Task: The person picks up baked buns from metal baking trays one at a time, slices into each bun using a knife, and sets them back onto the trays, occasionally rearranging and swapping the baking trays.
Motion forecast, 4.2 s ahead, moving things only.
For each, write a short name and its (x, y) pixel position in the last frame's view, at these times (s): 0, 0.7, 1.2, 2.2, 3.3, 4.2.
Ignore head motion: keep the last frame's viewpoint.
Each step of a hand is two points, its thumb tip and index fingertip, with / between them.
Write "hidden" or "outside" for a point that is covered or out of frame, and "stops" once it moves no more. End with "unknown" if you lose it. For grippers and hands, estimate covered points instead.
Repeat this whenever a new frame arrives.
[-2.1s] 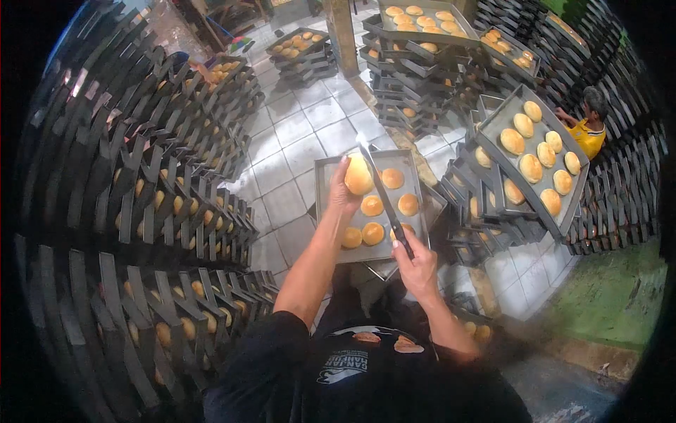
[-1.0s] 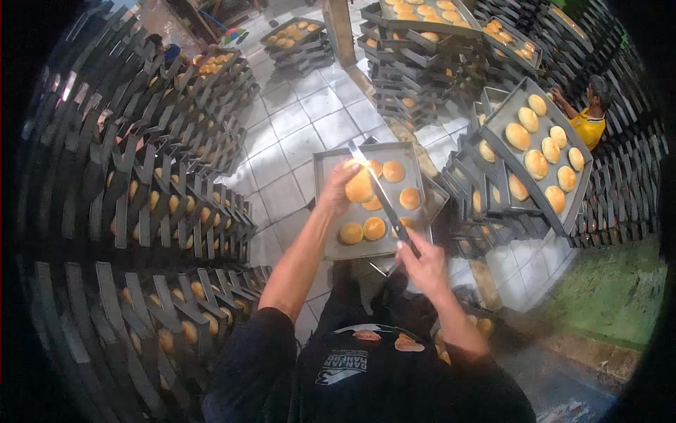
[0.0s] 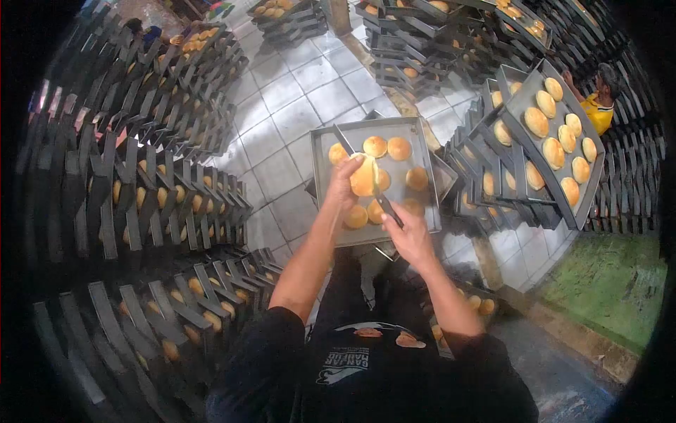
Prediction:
long knife with black handle: (372, 180) (382, 237) (399, 247) (386, 213) (390, 222) (383, 209)
round golden bun: (363, 176) (344, 177) (336, 180) stops
round golden bun: (356, 217) (356, 217) (356, 217) (333, 203) (345, 185) (371, 204)
left hand: (360, 156)/(365, 156) (339, 161)/(342, 163) (346, 188)/(335, 181) (308, 201)/(330, 191) (318, 162)/(338, 162) (361, 179)/(369, 179)
right hand: (386, 220)/(387, 206) (395, 269)/(396, 259) (406, 279)/(411, 274) (409, 266)/(407, 249) (412, 271)/(413, 249) (403, 257)/(404, 236)

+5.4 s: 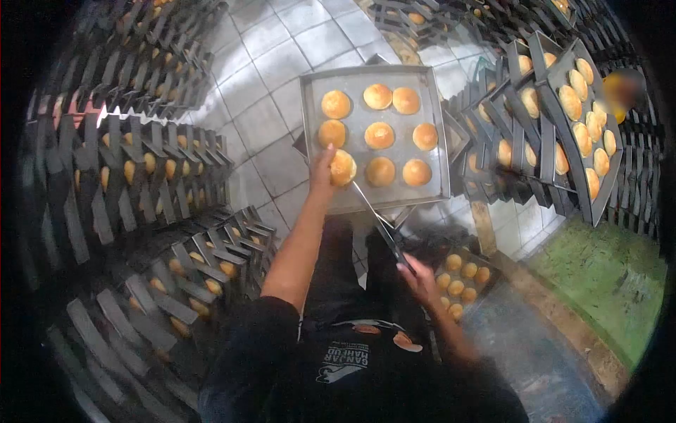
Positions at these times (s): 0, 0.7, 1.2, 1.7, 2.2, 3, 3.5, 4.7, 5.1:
long knife with black handle: (382, 228) (428, 233) (443, 191) (447, 217) (455, 233) (448, 227) (444, 212) (423, 247) (445, 244)
round golden bun: (380, 171) (386, 174) (387, 166) (395, 151) (406, 168) (406, 178) (412, 177) (385, 182) (386, 176)
left hand: (329, 145)/(338, 149) (393, 182)/(382, 159) (372, 141)/(389, 142) (370, 118)/(392, 120) (389, 131)/(410, 139) (376, 138)/(409, 144) (383, 143)/(415, 149) (375, 155)/(381, 168) (432, 175)/(418, 160)
right hand: (402, 268)/(403, 255) (435, 275)/(437, 265) (448, 246)/(453, 223) (455, 278)/(465, 253) (459, 291)/(467, 265) (456, 280)/(463, 253) (450, 264)/(456, 240) (433, 284)/(436, 272) (448, 279)/(448, 272)

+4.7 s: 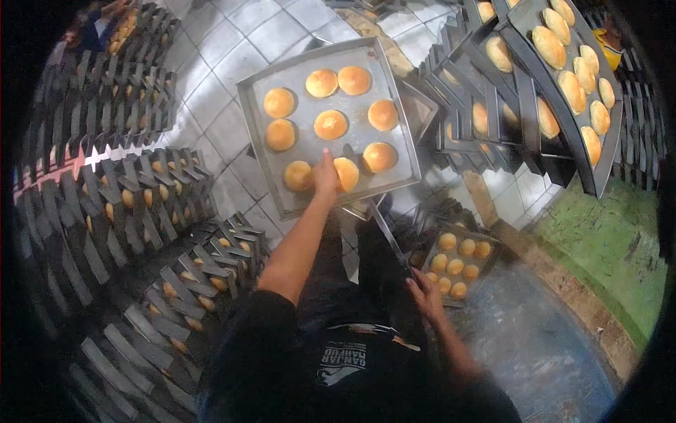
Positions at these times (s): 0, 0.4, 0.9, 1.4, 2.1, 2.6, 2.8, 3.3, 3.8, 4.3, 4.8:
long knife with black handle: (392, 241) (421, 233) (452, 198) (404, 201) (444, 194) (430, 204) (428, 202) (413, 170) (339, 214) (357, 226) (367, 231)
round golden bun: (379, 158) (385, 159) (395, 157) (338, 164) (370, 158) (378, 162) stops
round golden bun: (331, 125) (331, 125) (331, 125) (331, 125) (331, 125) (331, 125) (333, 125) (336, 130) (257, 137) (288, 154) (319, 174)
left hand: (324, 149)/(337, 160) (394, 158)/(376, 144) (403, 168)/(391, 137) (292, 179)/(330, 121) (365, 146)/(364, 137) (350, 120)/(336, 112) (332, 113)/(310, 106) (325, 113)/(332, 110) (195, 116)/(235, 102) (227, 136)/(263, 117) (287, 154)/(302, 131)
right hand: (407, 282)/(411, 267) (427, 272)/(429, 263) (452, 253)/(453, 234) (425, 288)/(429, 253) (448, 264)/(456, 239) (434, 253)/(436, 242) (431, 249)/(435, 238) (427, 241)/(429, 219) (391, 295)/(394, 259) (400, 306)/(411, 268) (408, 309)/(413, 274)

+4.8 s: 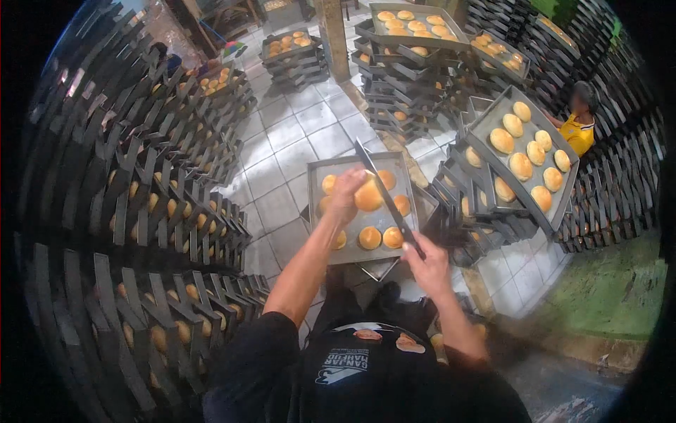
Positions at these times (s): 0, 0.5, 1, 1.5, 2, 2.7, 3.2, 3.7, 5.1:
long knife with black handle: (389, 201) (389, 187) (397, 199) (392, 206) (395, 203) (372, 221) (386, 288) (419, 363) (440, 324)
round golden bun: (369, 192) (384, 201) (380, 193) (378, 196) (388, 203) (372, 214) (368, 208) (368, 208) hidden
square metal baking tray: hidden hidden hidden hidden hidden hidden hidden (465, 341) (367, 239)
round golden bun: hidden hidden hidden hidden hidden hidden hidden (447, 353) (360, 290)
round golden bun: hidden hidden hidden hidden hidden hidden hidden (454, 339) (338, 254)
round golden bun: hidden hidden hidden hidden hidden hidden hidden (459, 321) (312, 225)
left hand: (363, 171)/(368, 169) (384, 180)/(387, 178) (364, 168)/(378, 166) (372, 183)/(371, 178) (387, 188)/(385, 185) (360, 195)/(366, 198) (353, 190)/(351, 192) (429, 312)/(427, 305) (325, 276)/(325, 272)
right hand: (406, 248)/(408, 234) (411, 232)/(413, 218) (411, 225)/(411, 213) (409, 248)/(410, 237) (409, 238)/(406, 228) (376, 248)/(377, 241) (384, 315)/(385, 313) (403, 383)/(402, 381) (426, 363)/(427, 354)

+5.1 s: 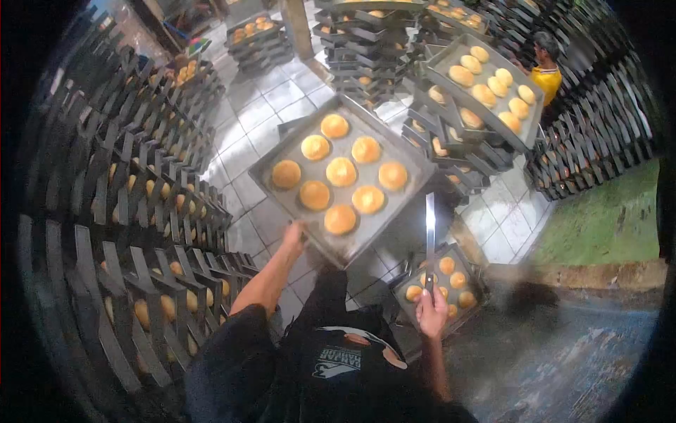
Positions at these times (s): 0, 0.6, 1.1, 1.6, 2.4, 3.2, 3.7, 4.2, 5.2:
long knife with black handle: (430, 245) (395, 192) (402, 161) (366, 112) (333, 108) (343, 110) (344, 114) (356, 146) (389, 214)
square metal baking tray: (341, 177) (328, 148) (333, 154) stops
round golden bun: (340, 219) (335, 167) (349, 174) (337, 114) (311, 99) (333, 114) (337, 120) (334, 125) (351, 191)
round golden bun: (315, 195) (312, 161) (313, 160) (313, 160) (313, 160) (313, 160) (313, 160) (316, 163) (320, 167)
left hand: (305, 222)/(305, 220) (333, 200)/(330, 205) (352, 190)/(348, 171) (318, 112)/(330, 115) (297, 90)/(310, 92) (320, 96)/(332, 102) (324, 99)/(335, 106) (323, 101)/(335, 110) (323, 161)/(314, 159)
right hand: (425, 292)/(423, 283) (397, 228)/(394, 229) (414, 195)/(411, 190) (384, 143)/(380, 138) (349, 143)/(353, 131) (355, 142)/(357, 132) (357, 141)/(360, 134) (366, 164)/(367, 155) (400, 240)/(402, 237)

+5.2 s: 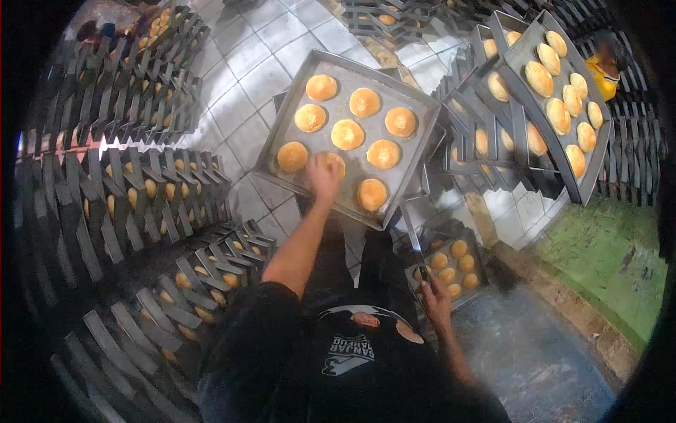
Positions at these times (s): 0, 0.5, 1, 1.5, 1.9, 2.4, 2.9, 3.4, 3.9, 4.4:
long knife with black handle: (415, 245) (398, 198) (334, 161) (351, 153) (361, 153) (363, 190) (363, 190) (353, 180) (384, 242) (380, 221)
round golden bun: (333, 166) (340, 173) (273, 145) (308, 145) (322, 156) (304, 164) (329, 164) (342, 163) (339, 171) (335, 170)
left hand: (337, 160)/(324, 154) (354, 174)/(336, 163) (246, 121)/(281, 102) (278, 118)/(305, 97) (308, 126)/(318, 104) (303, 140)/(314, 116) (326, 148)/(334, 132) (328, 145)/(339, 140) (325, 154)/(326, 155) (309, 162)/(287, 154)
right hand: (424, 284)/(426, 274) (411, 251)/(410, 236) (364, 234)/(367, 207) (382, 226)/(379, 201) (387, 228)/(390, 201) (400, 256)/(400, 231) (394, 247)/(390, 223) (370, 224)/(369, 206) (397, 283)/(398, 273) (394, 261)/(393, 250)

